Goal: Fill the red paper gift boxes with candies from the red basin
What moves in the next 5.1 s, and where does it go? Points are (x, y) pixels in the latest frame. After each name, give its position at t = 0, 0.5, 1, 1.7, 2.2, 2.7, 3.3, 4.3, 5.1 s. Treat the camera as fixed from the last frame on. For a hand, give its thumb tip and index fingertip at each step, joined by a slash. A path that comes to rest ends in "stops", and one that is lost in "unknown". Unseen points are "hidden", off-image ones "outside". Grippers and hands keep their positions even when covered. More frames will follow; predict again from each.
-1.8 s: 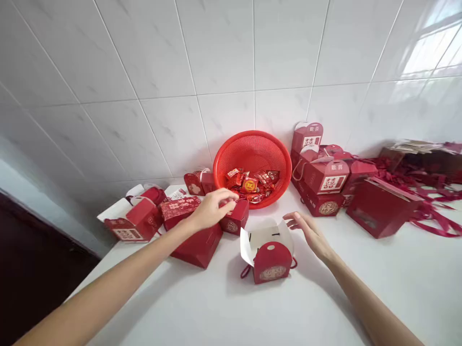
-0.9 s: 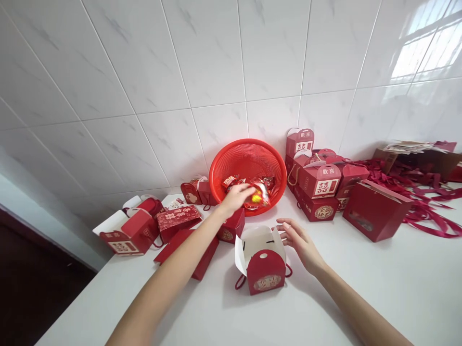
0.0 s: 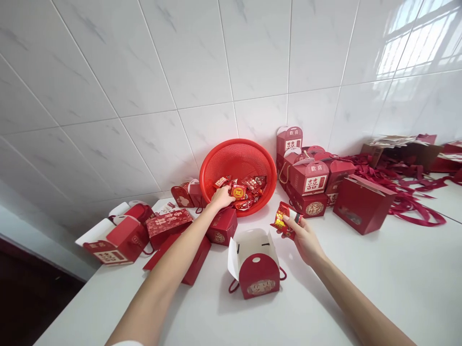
red gift box with rounded flaps and cord handles: (256, 268) (256, 268) (256, 268) (256, 268) (264, 271) (265, 268) (268, 269) (268, 269) (256, 263)
red and gold candy packet: (283, 221) (284, 222) (284, 221) (287, 223) (286, 218) (265, 263) (262, 260) (262, 260) hidden
small red and white wrapped candies: hidden hidden (244, 194) (255, 243) (255, 272) (255, 272) hidden hidden hidden
left hand: (234, 200)/(233, 190) (247, 214)/(249, 202) (247, 191)/(245, 200) (252, 229)/(260, 231) (261, 277)/(252, 240) (265, 298)/(254, 241) (248, 198)/(255, 197) (252, 256)/(256, 243) (253, 236)/(256, 225)
right hand: (284, 215)/(282, 217) (283, 215)/(283, 218) (284, 215)/(284, 219) (285, 217)/(284, 215) (289, 215)/(290, 211) (264, 236)/(260, 228) (271, 231)/(268, 231) (277, 233)/(274, 234) (266, 272)/(261, 237)

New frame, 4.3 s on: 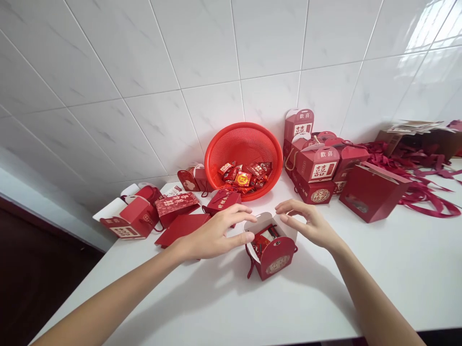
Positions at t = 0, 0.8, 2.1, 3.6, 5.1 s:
red gift box with rounded flaps and cord handles: (271, 250) (258, 242) (260, 243) (365, 217) (354, 200)
tall red gift box with oval window: (182, 230) (182, 230) (182, 230) (182, 230) (189, 238)
left hand: (254, 235)/(259, 225) (256, 219)/(259, 209) (256, 246)/(255, 229) (244, 260)/(253, 239) (170, 232)/(165, 228)
right hand: (280, 216)/(277, 217) (268, 250)/(264, 220) (271, 222)/(271, 212) (385, 179)/(382, 181) (284, 208)/(283, 199)

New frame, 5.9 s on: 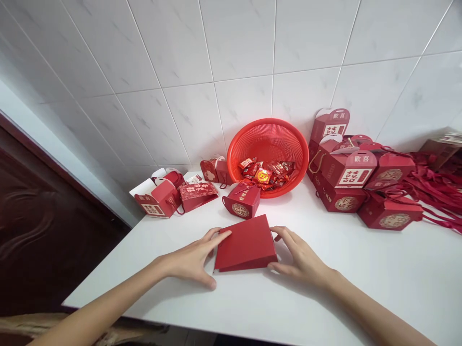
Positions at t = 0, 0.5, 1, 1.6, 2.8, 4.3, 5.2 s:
tall red gift box with oval window: (245, 244) (275, 233) (286, 234) (287, 255) (288, 230) (287, 237) (287, 237)
left hand: (215, 285)/(232, 232) (249, 234)/(249, 219) (282, 191)/(261, 203) (313, 213)/(292, 228) (265, 185)/(271, 183) (260, 177)/(268, 175) (267, 160)/(267, 149)
right hand: (272, 261)/(268, 233) (298, 221)/(293, 214) (298, 230)/(295, 206) (287, 254)/(282, 230) (291, 245)/(286, 217) (337, 201)/(332, 200) (335, 200)/(331, 200)

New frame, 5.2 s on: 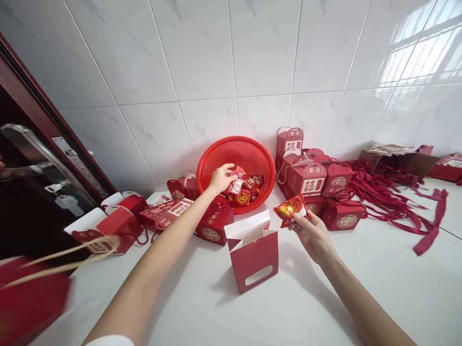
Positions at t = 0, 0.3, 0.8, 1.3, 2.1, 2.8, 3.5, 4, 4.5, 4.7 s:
tall red gift box with oval window: (253, 256) (253, 256) (253, 256) (253, 256) (263, 263) (260, 262) (260, 258) (428, 181) (381, 209) (386, 213)
small red gift box with gold lettering: (215, 224) (215, 224) (215, 224) (215, 224) (215, 224) (215, 224) (215, 224) (215, 224) (215, 224) (207, 237)
red and gold candy packet: (290, 210) (292, 203) (309, 198) (302, 205) (263, 233) hidden hidden hidden hidden hidden
small red and white wrapped candies: (235, 183) (268, 179) (254, 198) hidden hidden hidden hidden hidden hidden hidden
left hand: (237, 176)/(236, 166) (270, 172)/(270, 160) (259, 207)/(265, 191) (250, 230)/(250, 240) (256, 252)/(266, 235) (251, 250)/(268, 215) (254, 248)/(261, 248) (212, 255)/(218, 255) (201, 214)/(200, 207) (220, 210)/(213, 212)
right hand: (294, 212)/(292, 211) (299, 202)/(291, 192) (317, 196)/(310, 189) (309, 203)/(303, 194) (270, 233)/(266, 214) (273, 249)/(262, 214) (270, 235)/(267, 238) (461, 164)/outside (384, 179)/(398, 183) (374, 167)/(399, 161)

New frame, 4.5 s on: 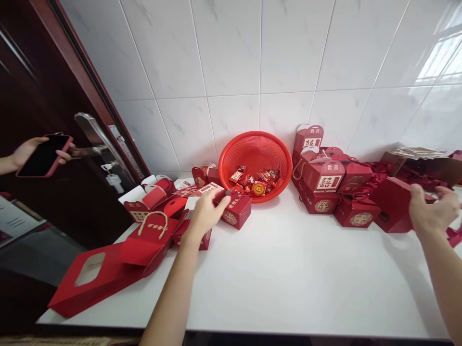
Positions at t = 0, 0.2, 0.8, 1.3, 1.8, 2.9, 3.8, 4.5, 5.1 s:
small red gift box with gold lettering: (236, 209) (235, 213) (250, 221) (259, 242) (260, 249) (282, 247) (277, 239) stops
red candy packet with round gold emblem: (258, 189) (258, 189) (258, 189) (258, 189) (258, 189) (258, 189) (258, 186) (292, 172) (294, 170)
left hand: (226, 196)/(225, 191) (240, 196)/(233, 198) (251, 213)/(243, 190) (268, 231)/(270, 237) (255, 245)/(260, 236) (281, 243)/(267, 218) (258, 190)/(257, 181) (261, 188)/(262, 181) (261, 180)/(258, 182)
right hand: (405, 180)/(419, 185) (395, 166)/(423, 163) (266, 194)/(267, 190) (266, 218)/(261, 218) (268, 243)/(265, 222) (289, 241)/(278, 214) (281, 178)/(278, 174) (294, 166)/(292, 168) (296, 164)/(294, 167)

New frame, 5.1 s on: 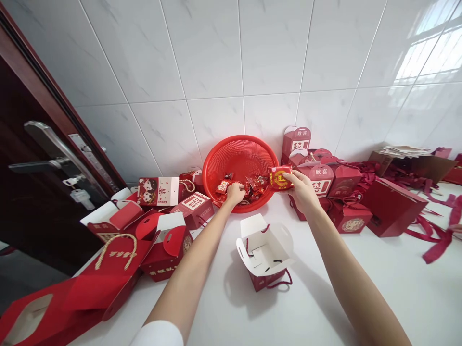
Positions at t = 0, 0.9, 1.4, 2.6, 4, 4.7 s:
red candy packet with round gold emblem: (281, 178) (261, 193) (259, 205) (258, 260) stops
left hand: (249, 187)/(246, 190) (253, 198)/(247, 182) (255, 212)/(245, 194) (254, 272)/(249, 230) (235, 219)/(231, 212) (237, 221)/(239, 218)
right hand: (281, 172)/(280, 174) (260, 184)/(258, 185) (258, 197)/(254, 194) (274, 236)/(267, 223) (284, 236)/(272, 235) (289, 224)/(271, 231)

